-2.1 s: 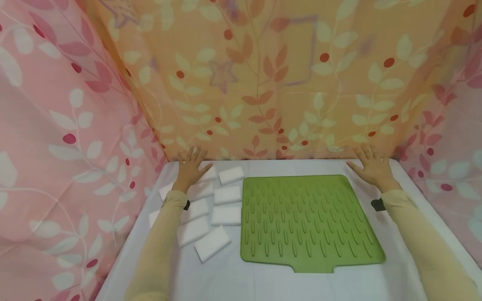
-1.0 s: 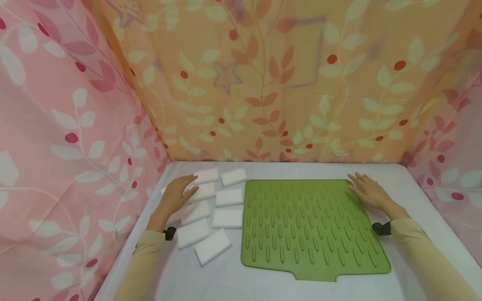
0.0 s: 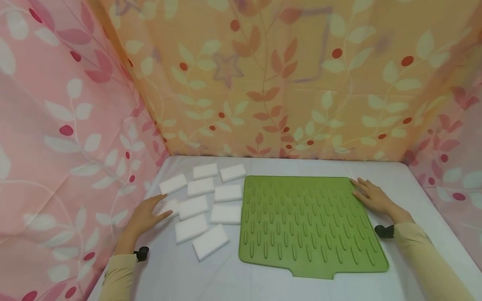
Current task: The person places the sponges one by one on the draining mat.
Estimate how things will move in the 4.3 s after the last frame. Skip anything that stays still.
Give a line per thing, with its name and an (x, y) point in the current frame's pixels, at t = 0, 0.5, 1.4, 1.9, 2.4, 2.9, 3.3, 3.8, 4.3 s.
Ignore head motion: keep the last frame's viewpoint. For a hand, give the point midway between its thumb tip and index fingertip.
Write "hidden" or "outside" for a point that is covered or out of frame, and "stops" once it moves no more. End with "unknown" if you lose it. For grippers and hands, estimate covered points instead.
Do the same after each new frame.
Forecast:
white rectangular sponge: (169, 209) (169, 209) (163, 209) (162, 206) (173, 199) (197, 187) (212, 182) (221, 181) (232, 182)
left hand: (167, 205) (159, 213) (152, 214) (150, 211) (162, 203) (187, 190) (204, 186) (214, 185) (223, 184)

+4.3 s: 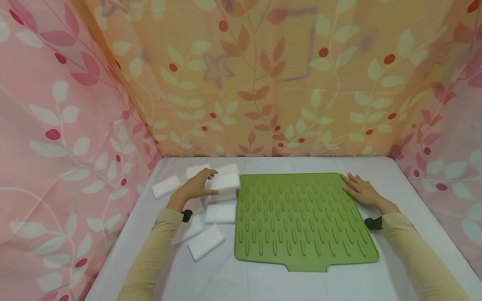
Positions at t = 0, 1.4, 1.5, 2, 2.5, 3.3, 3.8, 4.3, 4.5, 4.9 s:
white rectangular sponge: (225, 181) (251, 180) stops
left hand: (217, 184) (244, 181) (245, 181) (247, 181) (246, 182) (233, 180) (216, 179) (198, 181) (191, 181) (179, 184)

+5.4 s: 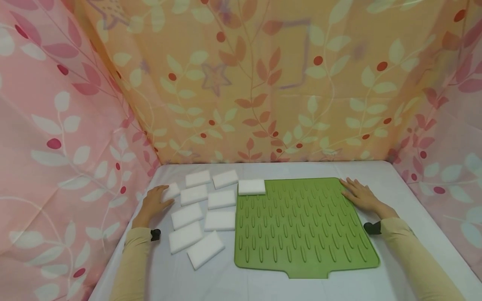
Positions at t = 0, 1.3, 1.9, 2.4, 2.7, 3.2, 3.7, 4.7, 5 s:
white rectangular sponge: (169, 192) (164, 193) (166, 191) (173, 190) (180, 189) (191, 189) (202, 190) (232, 195) (239, 197)
left hand: (168, 194) (158, 197) (160, 195) (168, 194) (175, 193) (186, 192) (197, 193) (228, 197) (235, 199)

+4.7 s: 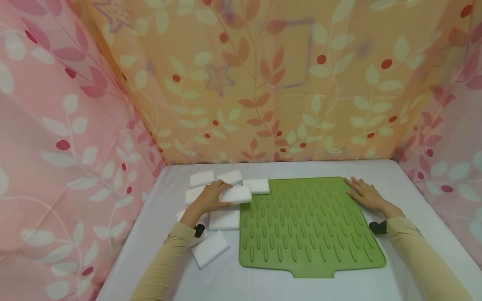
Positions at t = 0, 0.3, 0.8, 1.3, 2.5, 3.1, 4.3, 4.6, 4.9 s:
white rectangular sponge: (236, 195) (243, 197) (252, 200) stops
left hand: (232, 196) (239, 198) (249, 202) (252, 203) (248, 203) (235, 201) (208, 219) (203, 226) (197, 231)

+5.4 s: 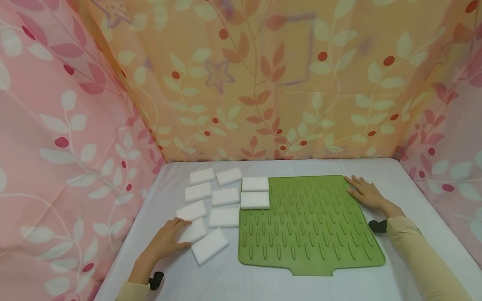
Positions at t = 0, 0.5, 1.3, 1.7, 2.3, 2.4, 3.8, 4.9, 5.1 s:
white rectangular sponge: (194, 232) (190, 233) (193, 228) (203, 223) (227, 221) (232, 221) (255, 219) stops
left hand: (190, 235) (186, 236) (192, 230) (202, 226) (225, 225) (230, 225) (255, 223) stops

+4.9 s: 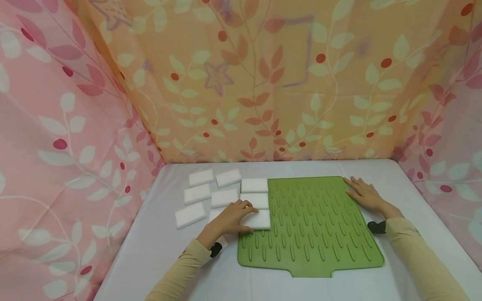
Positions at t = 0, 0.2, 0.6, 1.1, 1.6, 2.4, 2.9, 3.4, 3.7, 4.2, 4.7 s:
left hand: (255, 223) (254, 223) (248, 222) (237, 220) (222, 218) (199, 218) (192, 220) (187, 221) (185, 222) (181, 222) (179, 222)

